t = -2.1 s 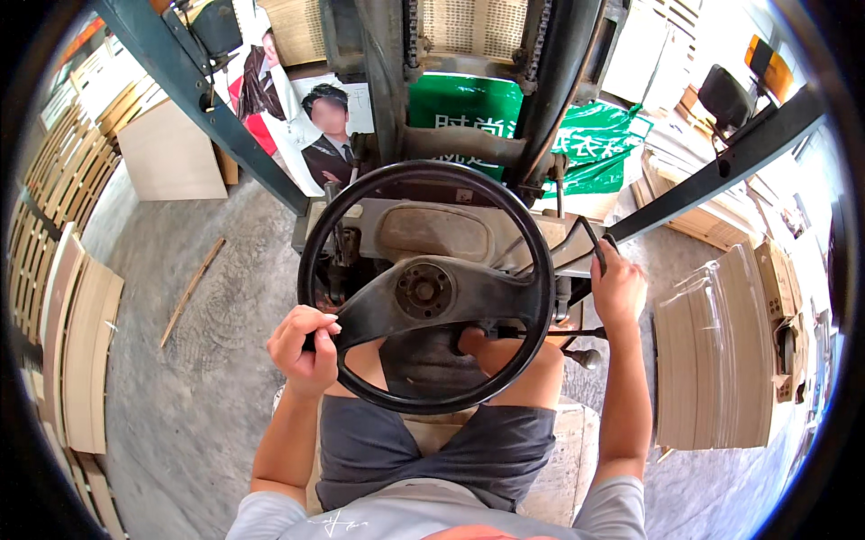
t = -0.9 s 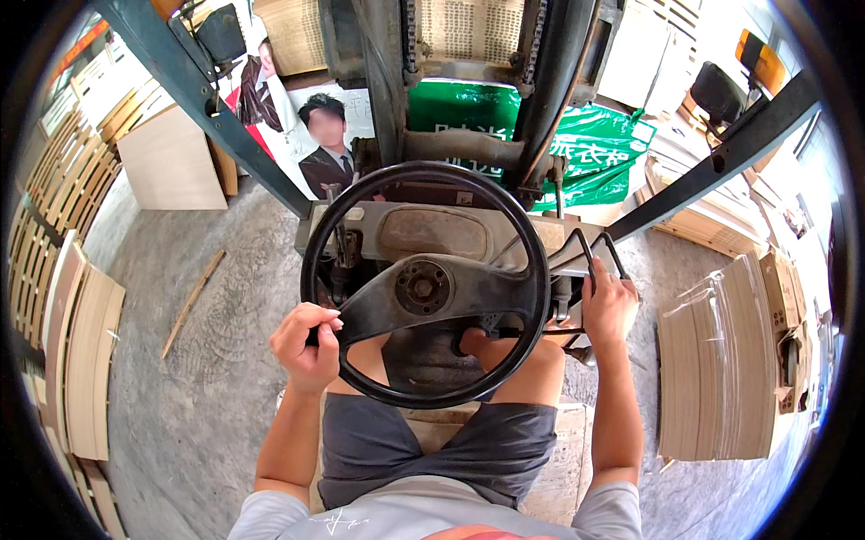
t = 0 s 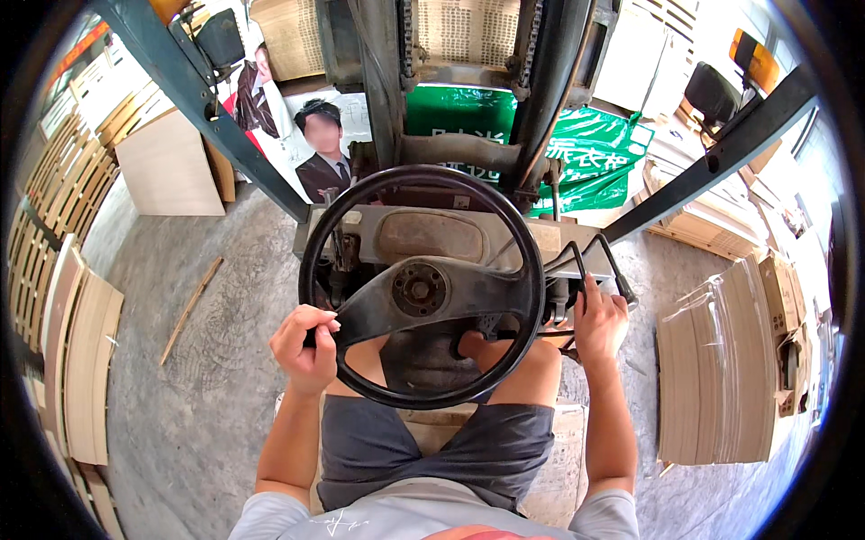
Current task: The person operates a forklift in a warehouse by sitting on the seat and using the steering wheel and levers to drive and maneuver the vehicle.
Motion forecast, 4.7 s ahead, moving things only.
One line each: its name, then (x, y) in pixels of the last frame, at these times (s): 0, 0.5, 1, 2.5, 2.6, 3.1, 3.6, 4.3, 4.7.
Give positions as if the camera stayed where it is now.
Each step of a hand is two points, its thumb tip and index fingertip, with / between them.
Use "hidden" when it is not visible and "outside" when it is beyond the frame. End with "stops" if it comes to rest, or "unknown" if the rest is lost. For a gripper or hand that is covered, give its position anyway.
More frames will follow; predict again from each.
black steering wheel: (419, 288) (419, 288) (421, 285) (426, 252) (425, 251) (427, 243) (429, 241) (430, 241) (412, 253)
bent hydraulic control lever: (582, 270) (579, 276) (579, 233) stops
long gear lever with knob: (558, 333) (558, 333) (558, 333) (576, 301) (574, 298) (572, 290) stops
short gear lever with knob: (572, 354) (572, 354) (572, 354) (572, 354) (572, 354) (572, 354) (576, 312) (569, 382) (569, 382)
left hand: (316, 319)/(328, 314) (314, 322)/(325, 317) (327, 322)/(336, 317) (341, 303)/(353, 298) (342, 300)/(354, 295) (344, 291)/(355, 286) (346, 284)/(355, 281) (351, 280)/(360, 277) (329, 286)/(339, 281)
right hand: (580, 290)/(588, 272) (578, 302)/(587, 283) (606, 267)/(618, 253) (604, 288)/(603, 288) (604, 286)/(603, 286) (605, 282)/(602, 276) (566, 315)/(573, 317) (581, 368)/(586, 340) (652, 491)/(705, 473)

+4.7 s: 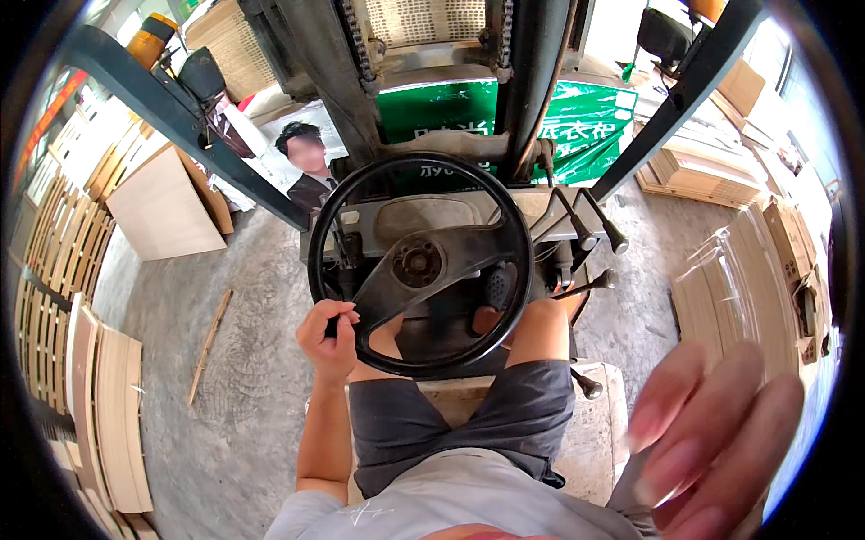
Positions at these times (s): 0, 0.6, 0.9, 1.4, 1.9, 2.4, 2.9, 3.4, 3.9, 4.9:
black steering wheel: (419, 263) (416, 288) (417, 339) (414, 486) outside outside outside outside hidden hidden
bent hydraulic control lever: (605, 223) (605, 223) (619, 264) (625, 368) (635, 455) (634, 522) outside outside hidden hidden
forklift: (424, 216) (474, 239) (492, 359) outside hidden hidden hidden hidden hidden hidden
left hand: (341, 307)/(350, 302) (351, 173)/(351, 169) (383, 202)/(379, 200) (498, 393)/(491, 390) outside outside unknown
right hand: outside/(681, 536) (545, 432)/(518, 385) (617, 282)/(631, 273) (633, 420)/(634, 409) (633, 516)/(635, 502) outside outside unknown

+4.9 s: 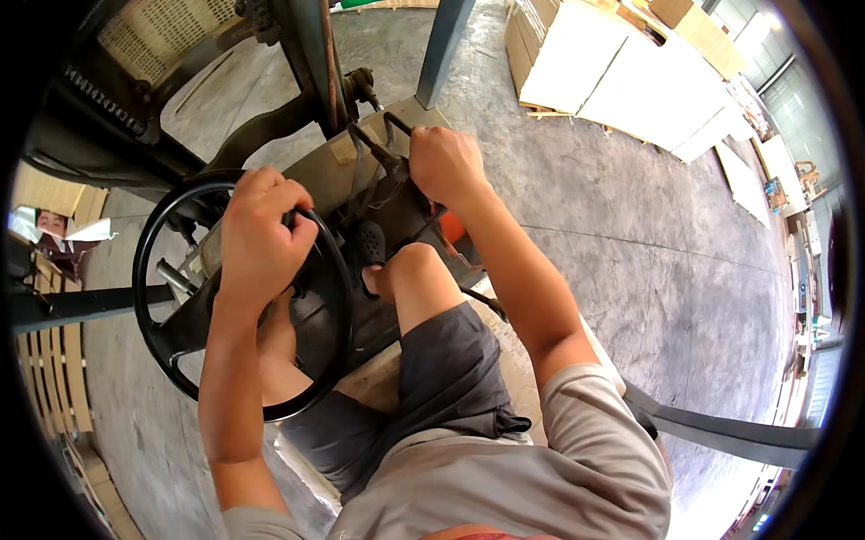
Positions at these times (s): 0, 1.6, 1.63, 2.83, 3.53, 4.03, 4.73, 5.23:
black steering wheel: (243, 297) (456, 344) (464, 347) (646, 258) (659, 296) (543, 268) (673, 290) (770, 265)
bent hydraulic control lever: (408, 132) (612, 87) (611, 89) (601, 51) (491, 31) (517, 33) (570, 12) outside
forklift: (216, 250) (447, 239) (452, 243) (629, 180) (622, 361) (480, 258) (673, 200) (790, 178)
left hand: (293, 208)/(297, 199) (392, 510)/(389, 507) (397, 511)/(395, 508) (597, 478)/(603, 478) (650, 368)/(654, 374) (639, 149)/(625, 136) (633, 383)/(644, 413) unknown
right hand: (419, 145)/(422, 147) (593, 116)/(588, 122) (592, 114)/(588, 119) (584, 69)/(566, 52) (496, 30)/(476, 24) (508, 30)/(489, 28) (560, 16)/(542, 12) outside

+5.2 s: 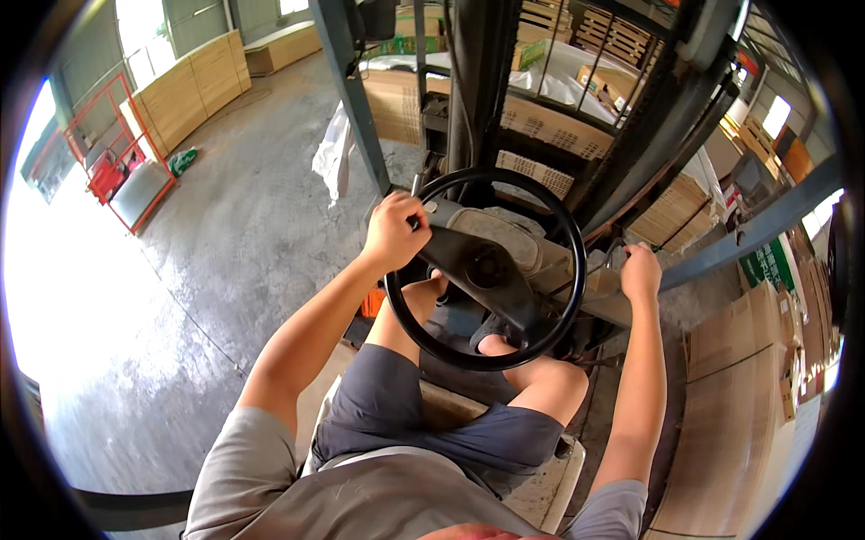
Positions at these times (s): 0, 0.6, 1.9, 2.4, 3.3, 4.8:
black steering wheel: (485, 267) (491, 247) (507, 236) (507, 236) (483, 233) (553, 159)
bent hydraulic control lever: (563, 304) (563, 304) (563, 304) (563, 304) (628, 241) (632, 182)
bent hydraulic control lever: (627, 248) (616, 232) (628, 162) stops
short gear lever with knob: (562, 447) (562, 447) (574, 418) (608, 365) stops
forklift: (496, 235) (519, 216) (557, 215) (548, 208) (515, 205) (562, 140)
left hand: (421, 225)/(417, 220) (479, 361)/(484, 357) (505, 353)/(517, 352) (538, 342)/(549, 343) (543, 138)/(547, 130) (502, 151)/(504, 147)
right hand: (630, 254)/(626, 246) (640, 241)/(633, 230) (578, 412)/(576, 414) (606, 357)/(611, 358) (634, 251)/(635, 239) (636, 173)/(635, 170)

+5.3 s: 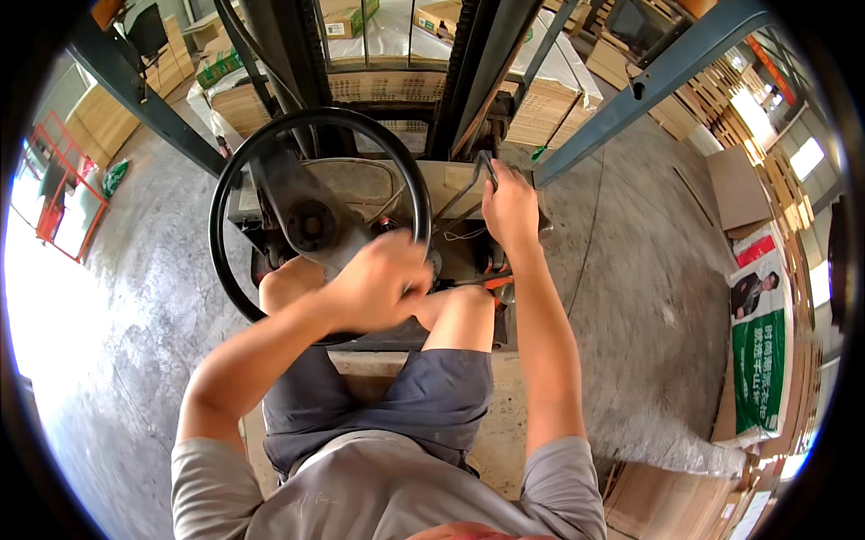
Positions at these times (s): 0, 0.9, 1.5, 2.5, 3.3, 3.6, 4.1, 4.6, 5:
black steering wheel: (316, 224) (301, 181) (310, 173) (302, 155) (308, 130) (320, 131) (305, 115) (311, 109) (312, 112)
bent hydraulic control lever: (491, 173) (461, 133) (459, 135) (451, 114) (454, 105) (455, 107) (453, 97) (451, 105) (451, 109)
forklift: (345, 182) (340, 143) (341, 138) (326, 122) (320, 105) (326, 102) (314, 90) (320, 87) (323, 90)
left hand: (413, 286)/(411, 286) (254, 253)/(258, 251) (349, 77)/(348, 78) (262, 90)/(260, 87) (295, 203)/(294, 195) (380, 98)/(381, 97) (281, 81)/(276, 82) (273, 88)/(272, 87) (269, 133)/(263, 135)
right hand: (491, 177)/(494, 157) (460, 144)/(461, 135) (457, 147)/(460, 137) (452, 116)/(454, 110) (452, 106)/(456, 101) (453, 106)/(457, 102) (447, 94)/(453, 91) (447, 102)/(451, 96) (446, 106)/(451, 102)

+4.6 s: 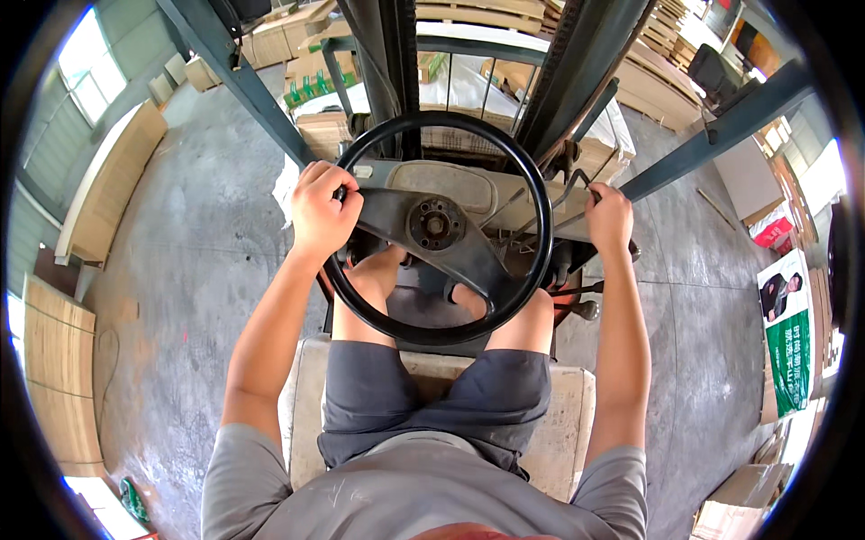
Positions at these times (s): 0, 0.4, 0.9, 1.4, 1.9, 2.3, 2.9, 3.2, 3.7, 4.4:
black steering wheel: (435, 224) (438, 229) (443, 234) (443, 232) (442, 242) (444, 253) stops
bent hydraulic control lever: (592, 192) (588, 194) (600, 196) (588, 217) (588, 228) stops
bent hydraulic control lever: (632, 247) (632, 247) (632, 247) (632, 247) (609, 200) (617, 179) stops
forklift: (442, 185) (448, 190) (449, 187) (455, 195) (450, 202) (463, 207) (462, 212) (463, 212) (464, 213) (469, 223)
left hand: (348, 185)/(347, 185) (365, 269)/(358, 275) (450, 361)/(443, 357) (542, 278)/(543, 270) (542, 236)/(543, 235) (374, 320)/(381, 322) (426, 151)/(422, 151) (425, 150)/(423, 151) (469, 146)/(466, 148) (498, 160)/(496, 161)
right hand: (591, 191)/(591, 181) (587, 194)/(589, 186) (598, 195)/(600, 185) (590, 217)/(596, 208) (617, 207)/(617, 198) (624, 177)/(620, 176) (616, 173)/(612, 172) (621, 173)/(614, 173) (618, 173)/(613, 171) (619, 180)/(614, 177)

